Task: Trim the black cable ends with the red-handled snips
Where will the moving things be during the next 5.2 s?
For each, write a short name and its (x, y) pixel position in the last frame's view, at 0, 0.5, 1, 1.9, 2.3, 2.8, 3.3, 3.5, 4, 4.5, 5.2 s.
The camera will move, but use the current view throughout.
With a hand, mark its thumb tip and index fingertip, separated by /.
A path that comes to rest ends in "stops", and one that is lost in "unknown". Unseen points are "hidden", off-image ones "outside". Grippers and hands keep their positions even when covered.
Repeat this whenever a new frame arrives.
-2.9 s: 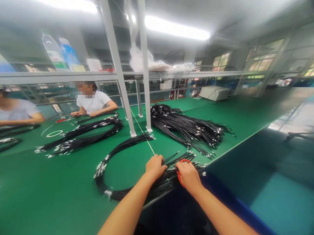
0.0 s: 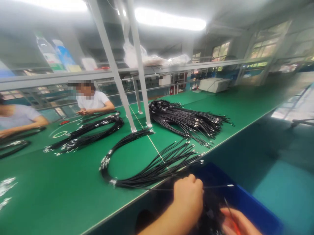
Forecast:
red-handled snips: hidden hidden hidden (260, 233) (254, 226) (252, 228) (246, 229) (244, 227) (241, 226) (241, 224) (242, 215)
black cable: (206, 187) (205, 180) (229, 210) (223, 214) (222, 217) (222, 220) (219, 216) (221, 214) (219, 212) (216, 210) (211, 202)
left hand: (195, 188)/(196, 189) (198, 181)/(201, 185) (220, 210)/(229, 215) (220, 224)/(222, 226) (220, 224)/(215, 229) (225, 229)/(215, 230) (222, 217)/(216, 218) (220, 211)/(216, 217) (222, 209)/(213, 211) (215, 203)/(210, 208) (207, 206)/(209, 213)

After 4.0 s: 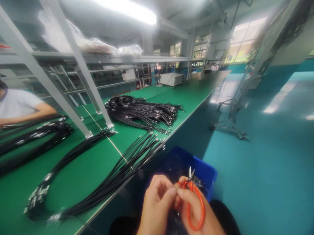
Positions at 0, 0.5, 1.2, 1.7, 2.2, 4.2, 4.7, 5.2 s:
red-handled snips: (191, 192) (191, 190) (190, 184) (186, 183) (189, 186) hidden hidden (186, 187)
black cable: (176, 189) (174, 188) (170, 184) (168, 185) (166, 185) (162, 182) (164, 185) (168, 184)
left hand: (177, 186)/(172, 191) (173, 183)/(170, 189) (168, 188)/(171, 193) (171, 189)/(166, 196) (168, 189)/(163, 197) (166, 183)/(162, 187) (166, 185)/(164, 190) (166, 186)/(166, 194)
right hand: (178, 186)/(179, 180) (178, 185)/(179, 179) (177, 179)/(179, 174) (176, 175)/(176, 172) (173, 179)/(178, 178) unknown

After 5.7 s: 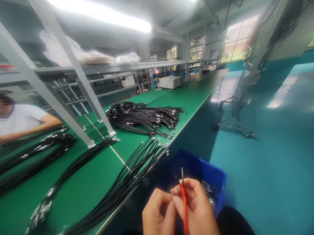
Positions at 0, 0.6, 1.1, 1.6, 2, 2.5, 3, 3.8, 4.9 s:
red-handled snips: (184, 197) (193, 196) (194, 195) (213, 185) (207, 186) (209, 189) (214, 191) (202, 194) (201, 191)
black cable: (173, 196) (172, 194) (176, 197) (138, 178) hidden hidden hidden hidden hidden
black cable: hidden hidden hidden hidden (136, 178) (188, 168) (194, 197) (188, 197) (183, 192)
left hand: (174, 196)/(175, 207) (174, 198)/(169, 205) (177, 201)/(171, 207) (150, 186)/(154, 188) (130, 182)/(134, 187) (184, 174)/(189, 170) (198, 202)/(190, 206) (191, 198)/(188, 198) (172, 188)/(181, 189)
right hand: (175, 192)/(180, 183) (187, 197)/(184, 188) (181, 195)/(185, 181) (197, 180)/(204, 176) (193, 181)/(197, 177) (195, 182)/(199, 176) (199, 186)/(204, 178) (191, 191)/(193, 185) (193, 187)/(195, 185)

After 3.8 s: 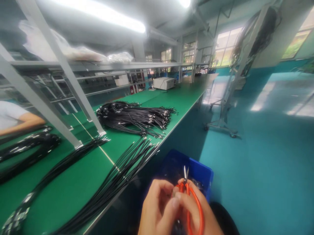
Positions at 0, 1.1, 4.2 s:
black cable: (175, 194) (169, 189) (161, 185)
left hand: (177, 195)/(175, 196) (159, 186)/(168, 187) (161, 185)/(162, 189)

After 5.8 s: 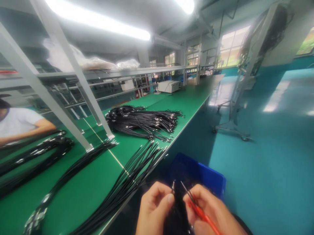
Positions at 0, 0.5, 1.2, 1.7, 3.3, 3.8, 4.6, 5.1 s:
red-handled snips: (197, 209) (195, 211) (205, 214) hidden (207, 211) (208, 192) (202, 194) (216, 195)
black cable: (173, 190) (176, 197) (176, 194) (177, 194) (191, 208) (130, 192) hidden hidden
black cable: hidden hidden hidden hidden hidden hidden (140, 173) (195, 194)
left hand: (174, 193)/(172, 200) (176, 200)/(173, 206) (177, 197)/(172, 204) (175, 195)/(177, 205) (192, 220)/(188, 219) (124, 194)/(129, 197) (136, 180)/(142, 175) (195, 195)/(194, 198)
right hand: (187, 219)/(186, 206) (194, 220)/(185, 216) (201, 224)/(192, 214) unknown

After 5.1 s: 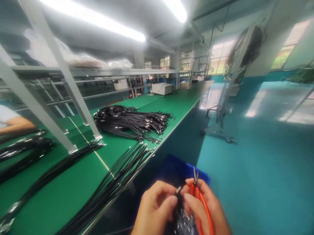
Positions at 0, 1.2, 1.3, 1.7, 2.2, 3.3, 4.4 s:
red-handled snips: (197, 193) (183, 195) (182, 195) (184, 195) (184, 193) (180, 191) (178, 193)
black cable: (177, 194) (168, 196) (170, 194) (169, 195) (166, 196) (163, 193) (160, 195)
left hand: (177, 194)/(176, 198) (172, 196)/(168, 198) (169, 193)/(167, 200) (168, 190)/(165, 198) (165, 188)/(162, 199) (154, 189)/(161, 189) (162, 200)/(155, 208)
right hand: (182, 190)/(186, 182) (170, 192)/(174, 187) (171, 192)/(174, 186) (173, 185)/(169, 184) (171, 185)/(166, 180) (170, 186)/(172, 182) (163, 187)/(169, 180)

